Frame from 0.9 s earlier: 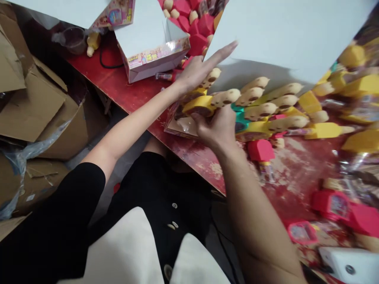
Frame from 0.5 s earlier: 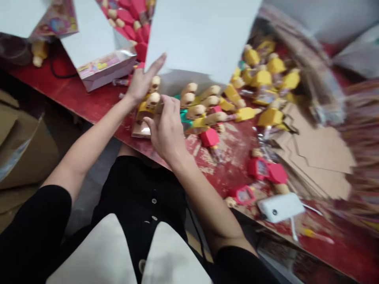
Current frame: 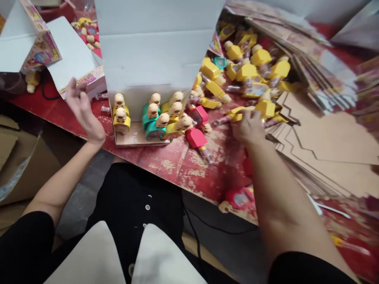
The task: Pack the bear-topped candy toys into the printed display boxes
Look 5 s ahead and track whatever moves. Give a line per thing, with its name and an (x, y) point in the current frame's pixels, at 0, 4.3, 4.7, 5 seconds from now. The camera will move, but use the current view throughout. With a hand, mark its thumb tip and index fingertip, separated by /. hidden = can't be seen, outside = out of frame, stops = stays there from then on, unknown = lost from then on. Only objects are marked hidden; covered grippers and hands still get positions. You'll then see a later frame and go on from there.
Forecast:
yellow bear-topped candy toy: (239, 114) (118, 133) stops
left hand: (93, 103)/(113, 93) (156, 154)/(156, 141) (154, 157)/(156, 145) (154, 159)/(157, 148)

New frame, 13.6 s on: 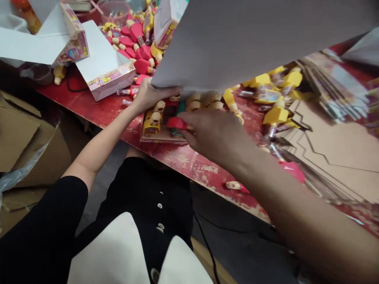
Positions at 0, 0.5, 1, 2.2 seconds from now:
red bear-topped candy toy: (177, 123) (172, 122) (167, 121) (167, 121)
left hand: (179, 92)/(169, 87) (176, 88)/(164, 89) (162, 73)/(149, 69) (214, 167)/(219, 163)

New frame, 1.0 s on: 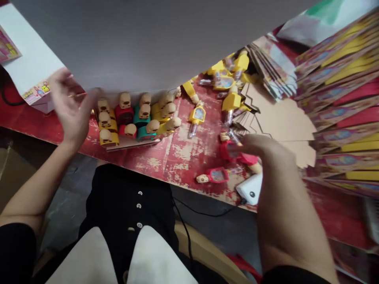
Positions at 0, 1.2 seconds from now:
left hand: (98, 91)/(83, 85) (182, 172)/(187, 166)

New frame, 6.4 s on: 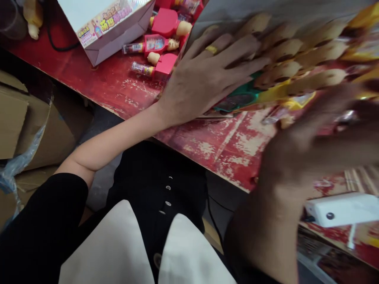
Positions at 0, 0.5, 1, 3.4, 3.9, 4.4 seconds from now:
printed display box: (261, 51) (347, 8) (238, 95) (288, 71) (253, 53) hidden
left hand: (242, 80)/(254, 65) (232, 98)/(289, 41) (166, 130)/(163, 126) (175, 123)/(162, 96) unknown

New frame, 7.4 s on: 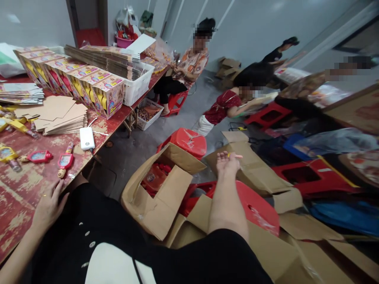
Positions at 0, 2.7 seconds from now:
left hand: (68, 193)/(64, 178) (67, 213)/(68, 198)
right hand: (235, 149)/(230, 149) (116, 175)/(114, 173)

